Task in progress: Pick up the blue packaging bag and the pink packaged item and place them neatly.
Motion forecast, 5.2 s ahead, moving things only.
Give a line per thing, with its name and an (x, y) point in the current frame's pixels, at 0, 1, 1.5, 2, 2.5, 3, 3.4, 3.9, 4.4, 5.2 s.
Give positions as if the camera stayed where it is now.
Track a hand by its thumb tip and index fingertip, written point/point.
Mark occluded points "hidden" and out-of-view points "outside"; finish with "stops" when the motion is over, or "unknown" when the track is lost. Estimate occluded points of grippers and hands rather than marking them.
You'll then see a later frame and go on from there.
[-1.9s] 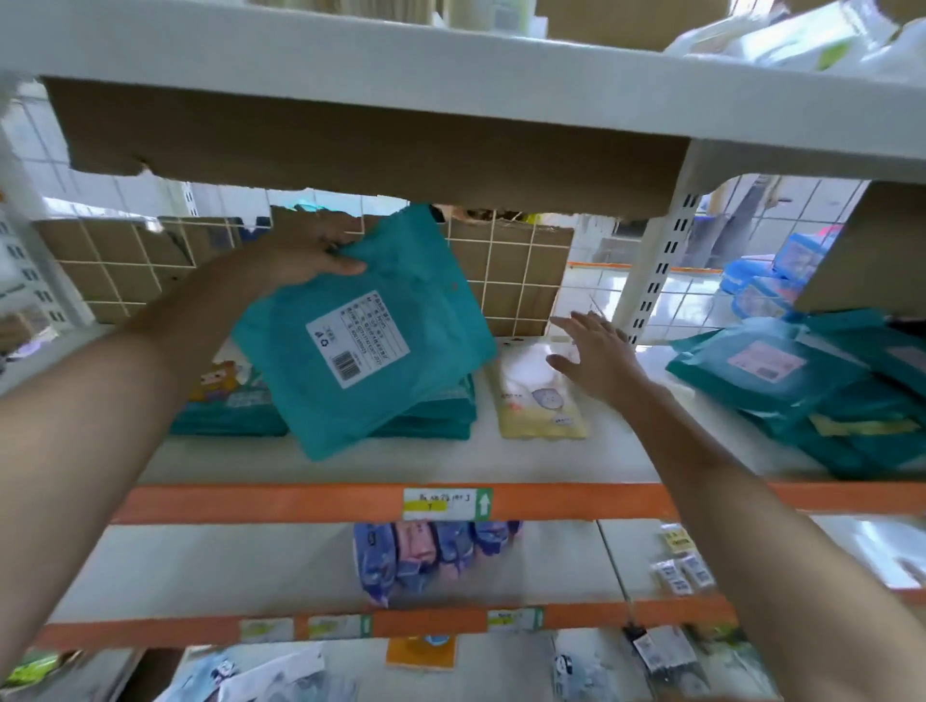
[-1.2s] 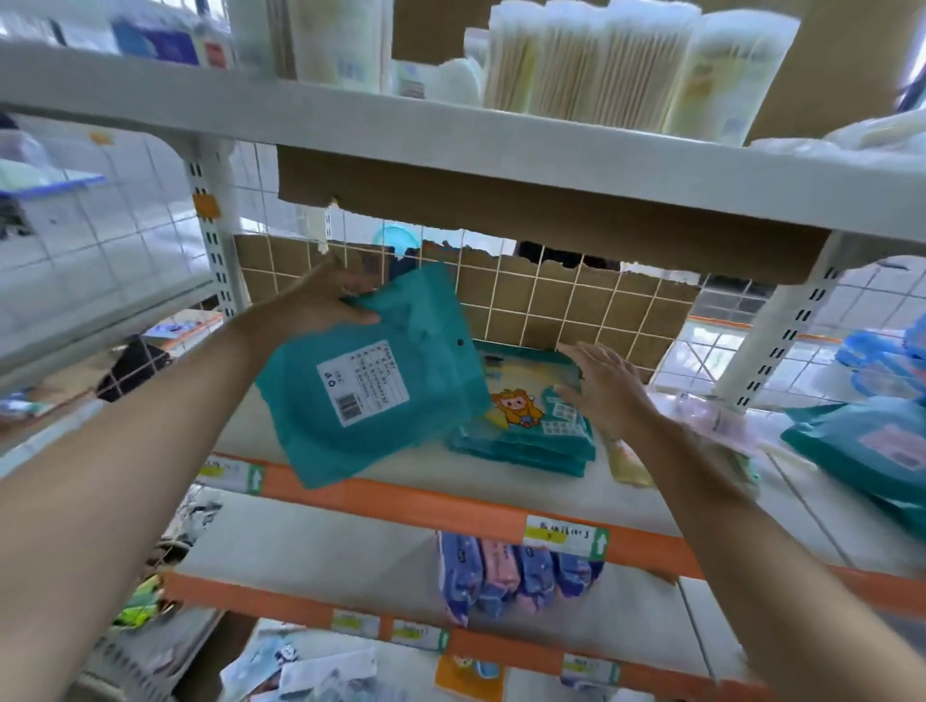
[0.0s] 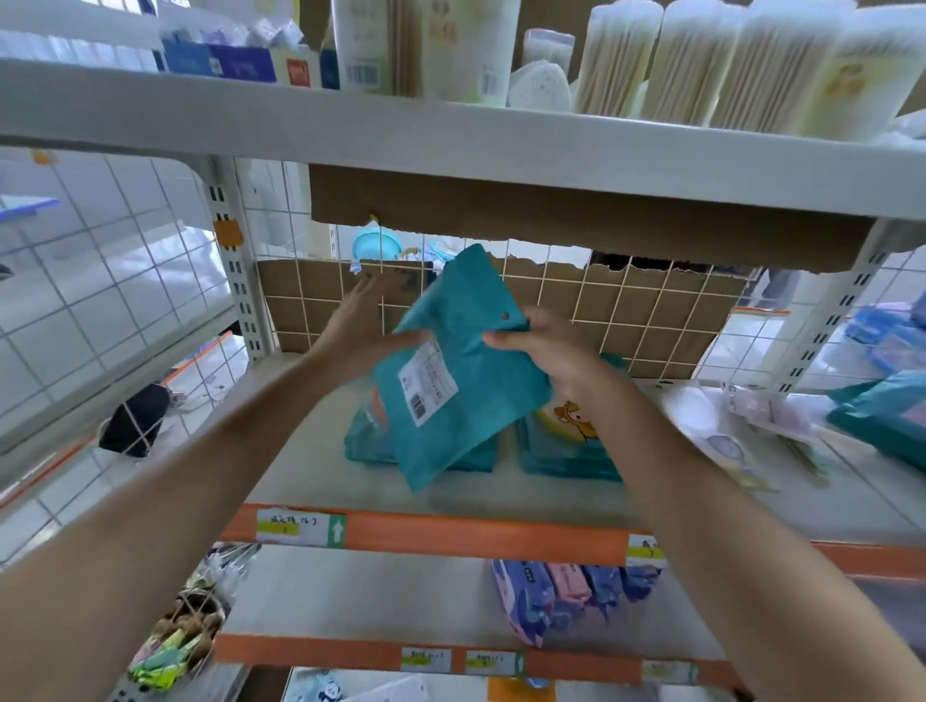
teal bag with white label and cartoon front: (456, 369) (443, 342) (443, 375) (432, 398) (423, 403) (424, 401) (423, 400) (422, 399) (421, 400) (425, 387)
left hand: (430, 335)/(410, 280) (408, 347)/(413, 292) (405, 363)/(408, 327) (372, 387)/(360, 371) (386, 386)/(378, 376) (390, 381)/(381, 370) (388, 387)/(375, 379) (386, 391)/(373, 376) (390, 393)/(369, 378) (434, 371)/(424, 329)
right hand: (477, 342)/(479, 332) (521, 339)/(516, 313) (516, 414)/(513, 400) (483, 405)/(485, 405) (472, 418)/(480, 429) (471, 411)/(479, 423) (450, 421)/(467, 403) (447, 422)/(471, 397) (437, 429)/(485, 389) (504, 389)/(531, 342)

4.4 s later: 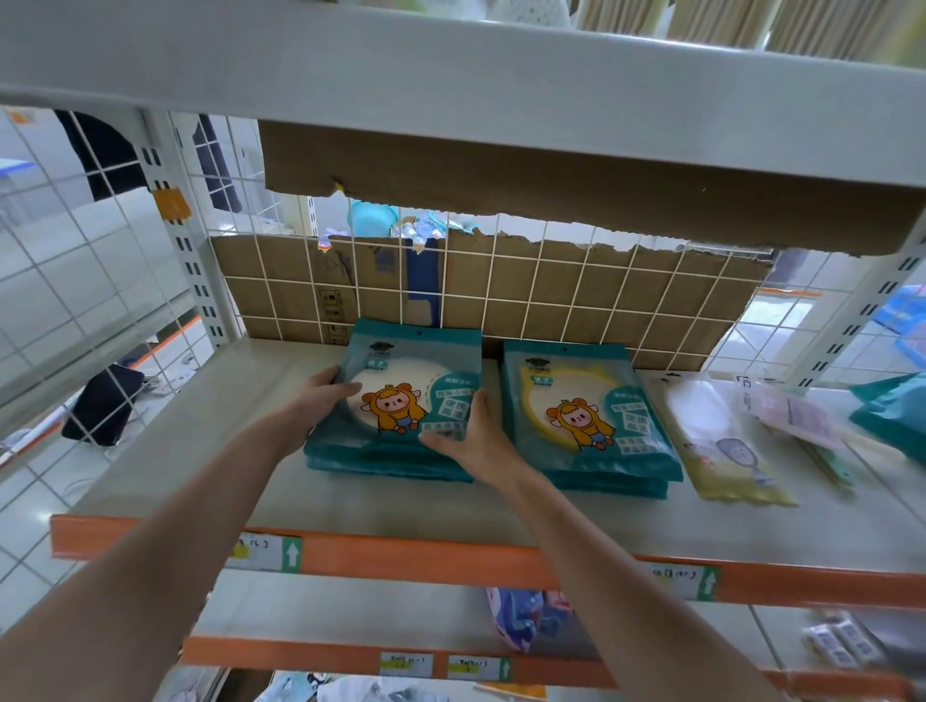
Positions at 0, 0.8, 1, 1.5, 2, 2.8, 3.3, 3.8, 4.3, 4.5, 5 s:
teal bag with white label and cartoon front: (401, 394) (410, 373) stops
pink packaged brush with cream handle: (794, 415) (794, 415) (794, 415) (794, 415) (770, 413) (793, 366) (850, 385) (765, 412) (765, 416) (765, 414) (782, 414)
left hand: (362, 390)/(341, 371) (410, 367)/(399, 317) (466, 378)/(460, 327) (642, 388)/(616, 347) (740, 413)/(716, 368) (776, 385)/(729, 352) (812, 373)/(822, 373) (755, 385)/(750, 390) (751, 395)/(743, 396) (762, 384)/(732, 378) (796, 420)/(748, 386)
right hand: (412, 434)/(470, 386) (488, 390)/(521, 335) (563, 404)/(595, 352) (736, 424)/(751, 379) (798, 441)/(806, 401) (822, 393)/(808, 362) outside/(849, 382) (855, 441)/(844, 406) (838, 443)/(829, 409) (847, 431)/(822, 412) (829, 433)/(810, 416)

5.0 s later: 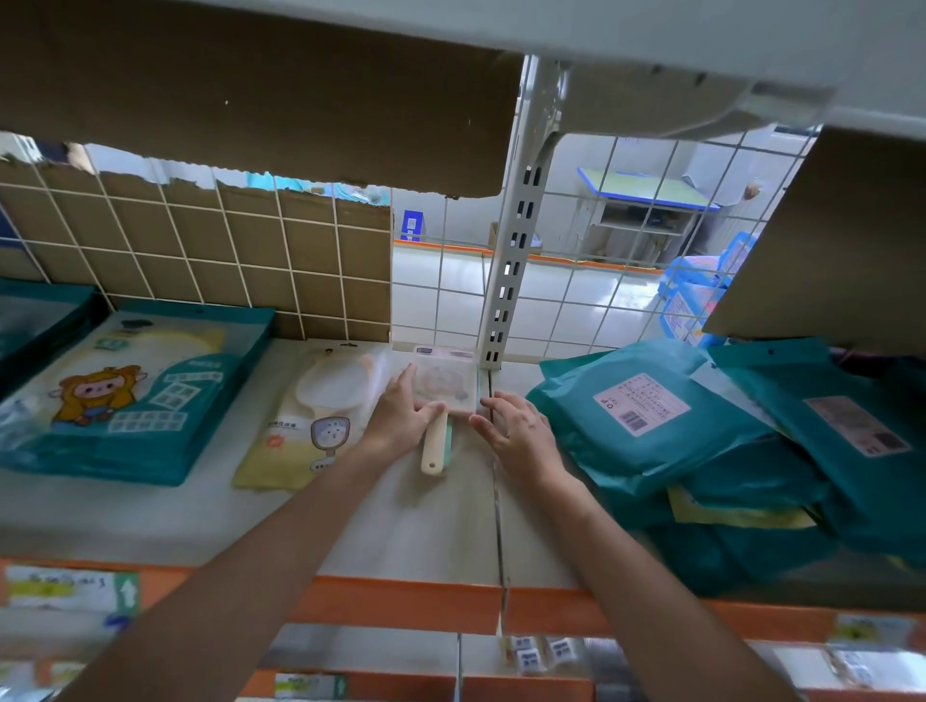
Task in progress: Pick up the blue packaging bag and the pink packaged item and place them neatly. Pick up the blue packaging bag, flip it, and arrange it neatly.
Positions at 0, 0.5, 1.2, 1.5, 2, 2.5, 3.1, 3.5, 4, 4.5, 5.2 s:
left hand: (442, 398)/(411, 359) (448, 394)/(415, 358) (442, 446)/(417, 413) (431, 465)/(427, 421) (432, 465)/(433, 430) (427, 477)/(427, 426) (459, 437)/(465, 390) (616, 464)/(608, 408) (839, 520)/(805, 457) (891, 418)/(878, 371) outside
right hand: (471, 413)/(481, 394) (473, 413)/(483, 392) (481, 432)/(482, 413) (444, 470)/(444, 444) (439, 469)/(441, 450) (437, 467)/(446, 449) (532, 465)/(543, 417) (697, 483)/(701, 435) (907, 529)/(897, 469) outside outside

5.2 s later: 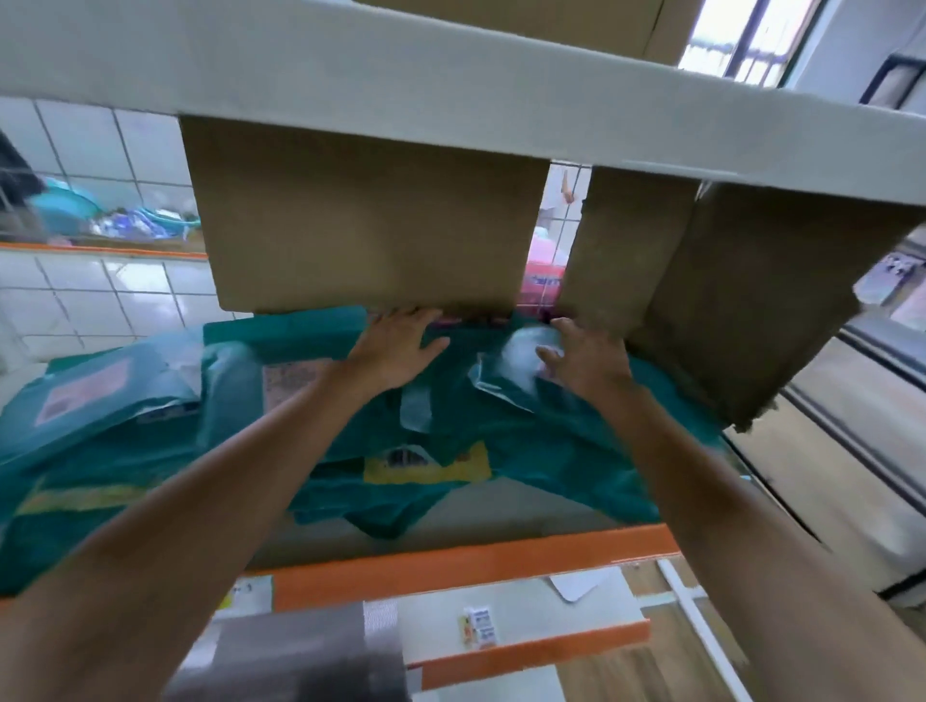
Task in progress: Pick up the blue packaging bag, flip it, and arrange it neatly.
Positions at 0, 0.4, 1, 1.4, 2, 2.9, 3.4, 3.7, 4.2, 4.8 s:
teal bag with pink label and orange ring: (586, 388) (575, 396) (597, 412) (625, 422) (619, 420) (310, 520) outside outside outside outside
teal bag with white label and gray ring: (422, 405) (422, 405) (439, 403) (456, 393) (441, 389) outside outside outside outside outside
left hand: (446, 335)/(437, 307) (482, 346)/(464, 325) (490, 344)/(478, 329) (519, 367)/(488, 335) (481, 309)/(471, 324) outside outside outside outside outside
right hand: (540, 345)/(558, 320) (565, 354)/(590, 353) (616, 352)/(619, 349) (646, 346)/(635, 352) (633, 343)/(626, 351) (265, 425)/(266, 446) outside outside outside outside

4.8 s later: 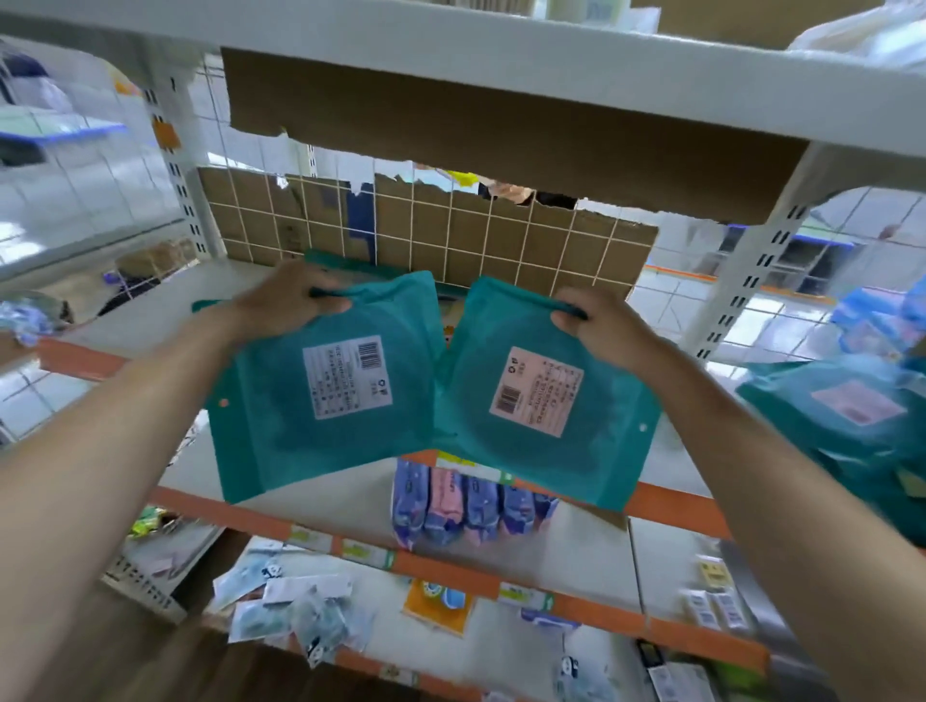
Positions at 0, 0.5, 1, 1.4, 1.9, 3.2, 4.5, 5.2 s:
teal bag with pink label and orange ring: (546, 394) (475, 332) (418, 322) (398, 321) (435, 323) (430, 246) (463, 326) (462, 326)
teal bag with white label and gray ring: (331, 384) (302, 344) (298, 312) (329, 298) (313, 302) stops
left hand: (348, 304)/(361, 308) (302, 262)/(307, 267) (276, 240)/(281, 247) (280, 271)/(279, 279) (325, 314)/(352, 239) (384, 259)/(387, 246) (444, 302)/(446, 297) (433, 306)/(428, 293)
right hand: (549, 312)/(549, 321) (484, 265)/(484, 278) (447, 261)/(443, 272) (432, 253)/(430, 267) (470, 252)/(466, 260) (466, 306)/(478, 275) (513, 358)/(529, 346) (509, 355)/(523, 341)

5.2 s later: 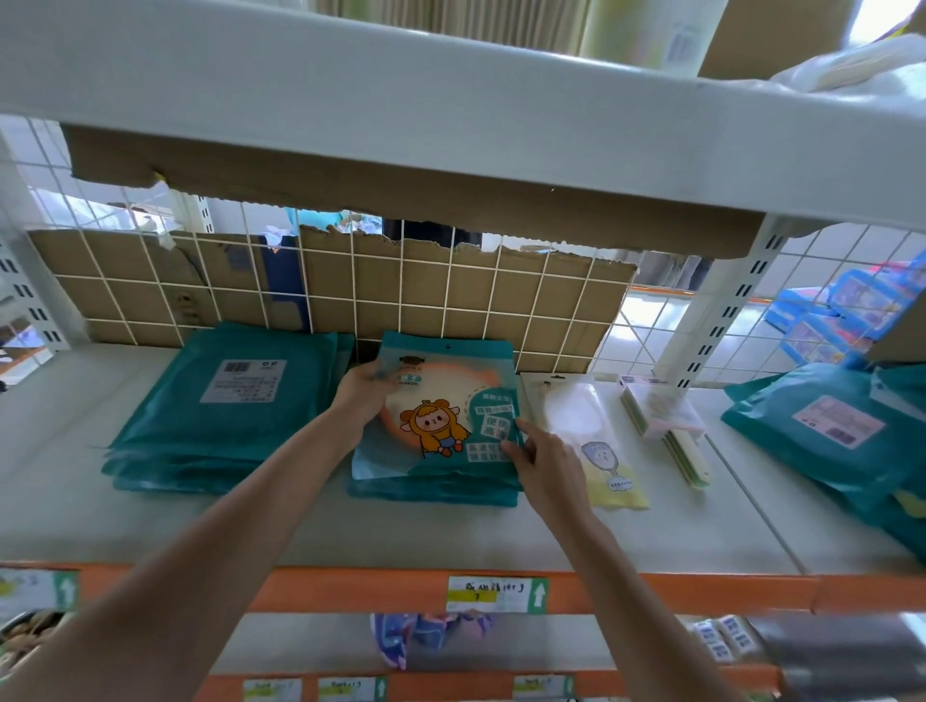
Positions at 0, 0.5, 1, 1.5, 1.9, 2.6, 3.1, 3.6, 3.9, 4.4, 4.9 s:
teal bag with white label and gray ring: (234, 394) (234, 394) (234, 394) (261, 388) (252, 348) (246, 359) (311, 351) (262, 390) (267, 397) (269, 405) (269, 407)
left hand: (399, 386)/(387, 365) (400, 364)/(382, 333) (310, 418)/(306, 356) (237, 448)/(263, 408) (171, 367)/(190, 355) (112, 245)/(121, 241) (187, 366)/(207, 355) (172, 362)/(181, 359) (196, 365)/(196, 367) (205, 379)/(198, 370) (206, 371)/(195, 363)
right hand: (503, 436)/(512, 412) (502, 418)/(517, 393) (440, 423)/(451, 358) (337, 432)/(356, 367) (294, 445)/(328, 358) (248, 436)/(237, 408) (328, 395)/(324, 375) (365, 400)/(387, 364) (376, 407)/(397, 365) (377, 413)/(401, 373) (376, 415)/(400, 372)

